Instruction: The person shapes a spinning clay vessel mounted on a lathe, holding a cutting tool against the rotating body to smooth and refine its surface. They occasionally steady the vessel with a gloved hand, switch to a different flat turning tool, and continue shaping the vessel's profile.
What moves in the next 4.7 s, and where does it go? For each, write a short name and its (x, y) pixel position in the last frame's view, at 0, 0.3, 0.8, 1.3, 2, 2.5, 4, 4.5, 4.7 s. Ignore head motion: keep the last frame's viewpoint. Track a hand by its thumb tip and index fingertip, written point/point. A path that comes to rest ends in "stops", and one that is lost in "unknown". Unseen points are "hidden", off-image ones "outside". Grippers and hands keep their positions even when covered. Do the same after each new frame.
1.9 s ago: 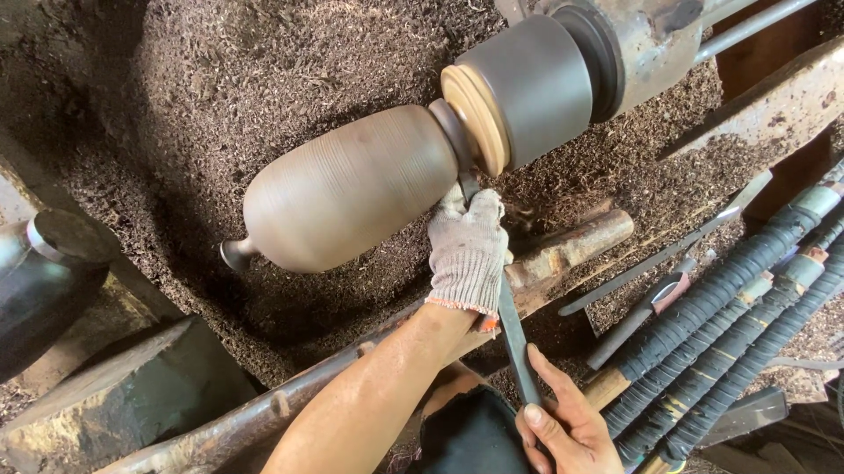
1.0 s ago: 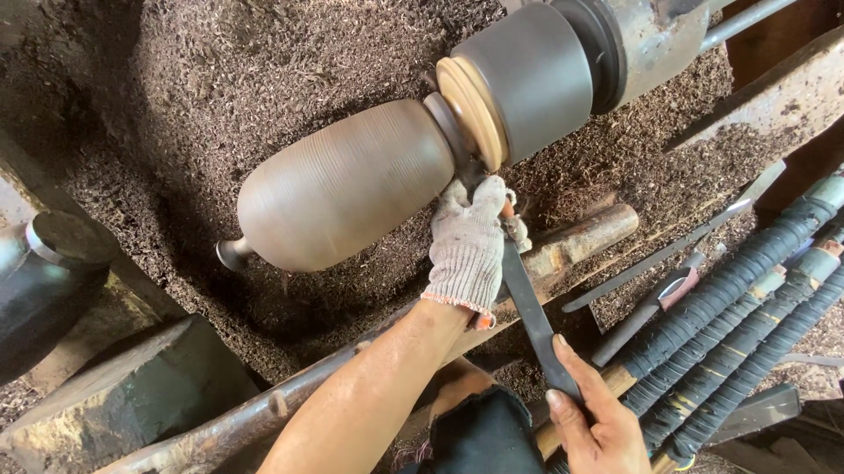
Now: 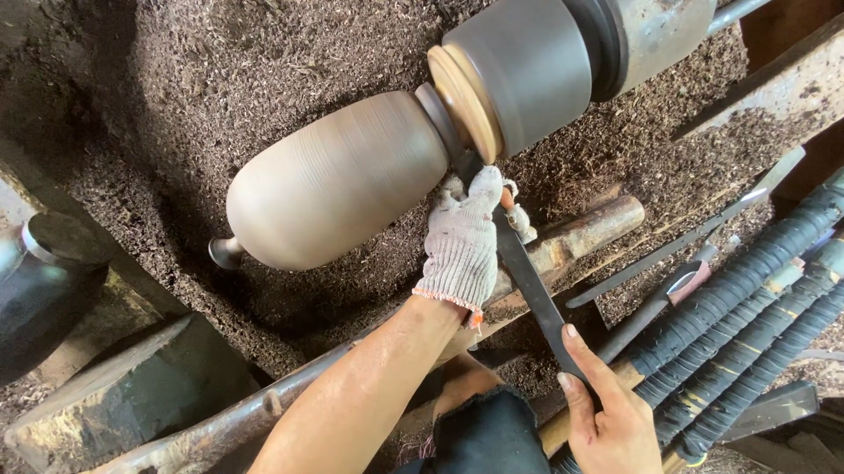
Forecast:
flat steel turning tool: (529, 280) (530, 276) (526, 276) (532, 285) (528, 306) (533, 302) (536, 297) stops
left hand: (495, 170)/(503, 203) (492, 168)/(501, 200) (491, 168)/(486, 186) (474, 196)/(478, 205) (446, 210)/(449, 216) (461, 198)/(473, 221) (470, 215)/(479, 219) (466, 198)/(480, 216) (469, 193)/(486, 219)
right hand: (562, 377)/(569, 328) (571, 373)/(575, 324) (571, 370)/(575, 324) (606, 383)/(591, 333) (597, 379)/(583, 327) (592, 382)/(590, 338) (614, 377)/(606, 331) (596, 375)/(593, 332) (592, 376)/(591, 336)

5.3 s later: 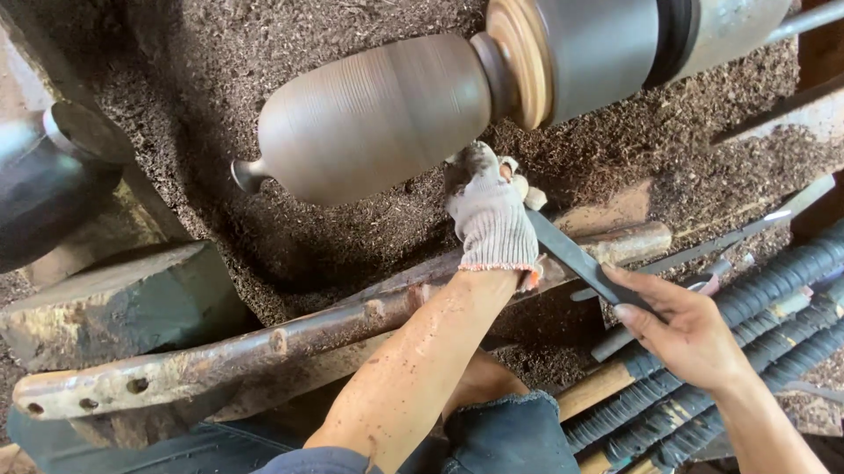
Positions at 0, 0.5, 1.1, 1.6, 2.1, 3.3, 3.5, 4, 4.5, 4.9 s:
flat steel turning tool: (551, 241) (566, 241) (571, 240) (580, 228) (583, 224) (559, 238) (549, 244) (548, 266) (539, 265) (529, 271)
left hand: (476, 138)/(496, 160) (492, 153)/(505, 167) (512, 132)/(527, 155) (519, 123)/(533, 142) (519, 121)/(535, 140) (494, 135)/(504, 148) (479, 149)/(492, 166) (511, 136)/(521, 153) (478, 152)/(483, 158) (461, 186)/(476, 198)
right hand: (622, 314)/(612, 274) (620, 317)/(619, 276) (614, 319)/(625, 282) (633, 312)/(637, 276) (646, 309)/(643, 274) (620, 315)/(617, 275) (612, 323)/(608, 288) (577, 353)/(587, 317) (592, 347)/(592, 308) (598, 353)/(589, 313)

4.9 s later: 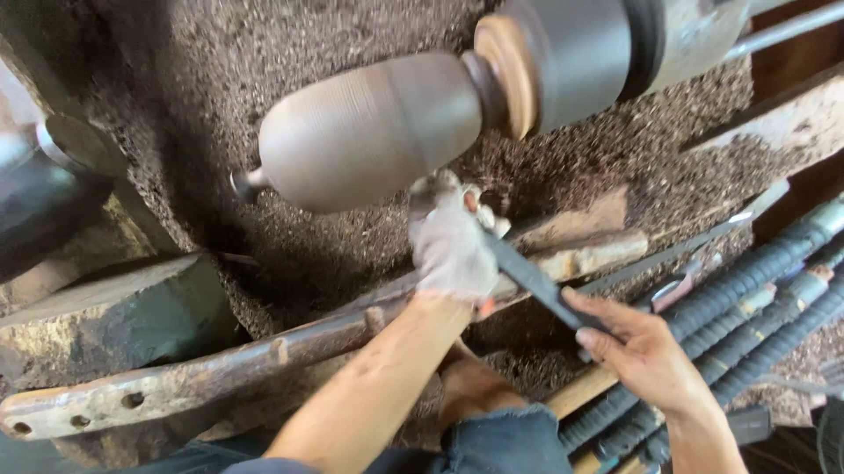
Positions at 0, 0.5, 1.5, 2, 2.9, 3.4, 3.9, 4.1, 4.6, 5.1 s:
flat steel turning tool: (514, 265) (526, 290) (640, 310) (444, 294) (447, 266) (450, 265) stops
long notched wooden tool rest bar: (351, 328) (351, 328) (267, 340) (239, 344) stops
left hand: (446, 184)/(461, 195) (420, 99)/(375, 15) (337, 367)/(284, 339) (421, 184)/(434, 184) (397, 150)/(404, 159) (384, 160)/(386, 162) (409, 149)/(414, 165) (415, 146)/(421, 157) (418, 145)/(426, 158) (396, 158)/(401, 165)
right hand: (582, 343)/(572, 305) (575, 380)/(575, 339) (648, 450)/(671, 407) (463, 391)/(475, 349) (487, 349)/(493, 309) (503, 350)/(506, 304) (486, 354)/(494, 315) (482, 352)/(492, 317) (483, 350)/(492, 314) (501, 348)/(503, 307)

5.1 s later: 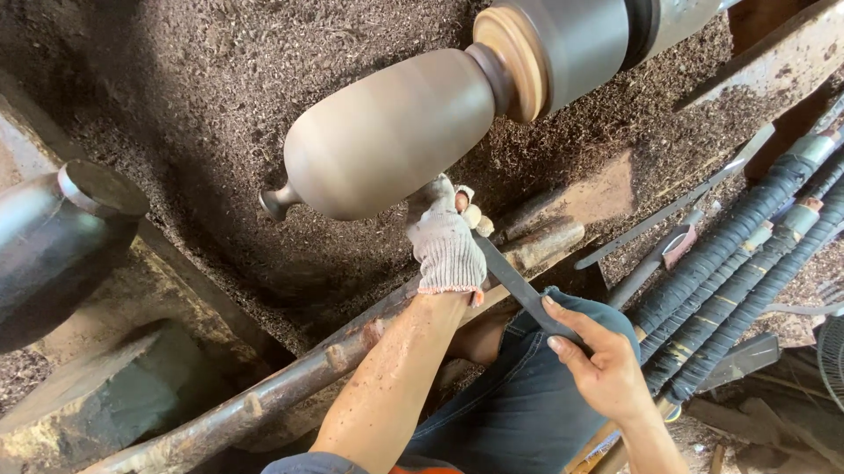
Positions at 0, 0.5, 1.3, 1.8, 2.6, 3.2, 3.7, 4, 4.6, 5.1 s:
flat steel turning tool: (504, 271) (482, 299) (471, 295) (470, 291) (474, 292) (484, 285) (480, 288) (477, 286) (449, 310) (442, 319)
left hand: (440, 176)/(447, 183) (428, 201)/(437, 213) (421, 193)/(422, 197) (400, 207)/(407, 207) (427, 191)/(432, 200) (452, 180)/(462, 195) (435, 183)/(444, 198) (422, 190)/(427, 195) (415, 211)/(421, 221) (406, 214)/(407, 224)
right hand: (552, 340)/(549, 303) (529, 377)/(527, 332) (511, 372)/(515, 335) (523, 366)/(520, 325) (513, 372)/(518, 336) (511, 366)/(518, 336) (517, 363)/(523, 327) (528, 364)/(528, 323) (478, 402)/(482, 361) (475, 401)/(481, 361)

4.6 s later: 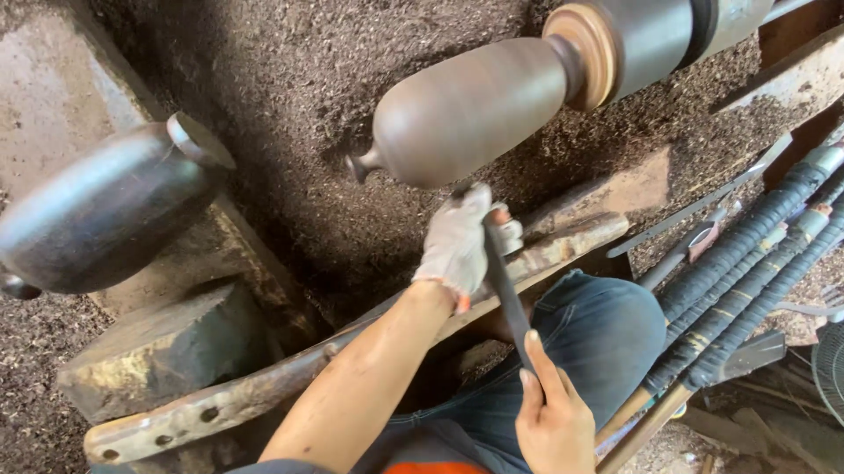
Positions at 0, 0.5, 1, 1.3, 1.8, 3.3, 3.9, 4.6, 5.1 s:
flat steel turning tool: (502, 283) (495, 290) (492, 291) (493, 291) (503, 288) (519, 271) (524, 271) (538, 256) (539, 252)
left hand: (481, 185)/(484, 196) (474, 187)/(474, 197) (461, 196)/(466, 193) (460, 192)/(466, 194) (480, 186)/(481, 193) (479, 167)/(487, 183) (497, 162)/(507, 174) (492, 163)/(504, 173) (507, 153)/(513, 164)
right hand: (521, 372)/(528, 335) (517, 372)/(525, 335) (523, 374)/(526, 333) (523, 377)/(525, 335) (529, 370)/(538, 333) (553, 347)/(556, 310) (543, 347)/(553, 319) (574, 324)/(576, 290) (564, 325)/(572, 296)

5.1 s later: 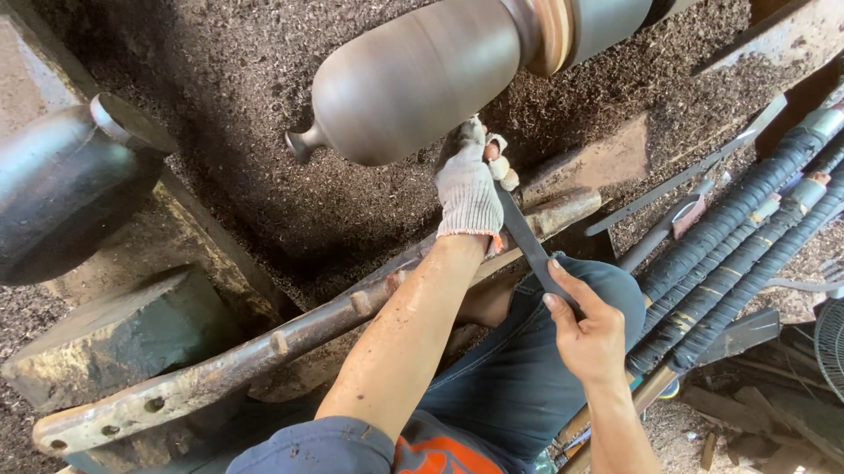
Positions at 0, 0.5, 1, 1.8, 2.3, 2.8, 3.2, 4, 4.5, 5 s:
flat steel turning tool: (516, 221) (516, 224) (512, 272) (466, 306) (463, 261) (463, 252) (467, 257) (415, 274) (409, 290) (411, 293)
left hand: (475, 119)/(482, 130) (488, 114)/(496, 128) (465, 72)/outside (385, 154)/(342, 59) (461, 144)/(465, 159) (438, 134)/(443, 146) (422, 143)/(426, 134) (424, 159)/(424, 173) (408, 161)/(414, 174) (395, 163)/(406, 170)
right hand: (548, 296)/(553, 264) (533, 298)/(542, 270) (533, 375)/(553, 333) (461, 411)/(489, 373) (469, 353)/(488, 317) (483, 342)/(499, 302) (495, 345)/(505, 301) (411, 380)/(433, 335) (409, 381)/(431, 335) (421, 382)/(443, 333)

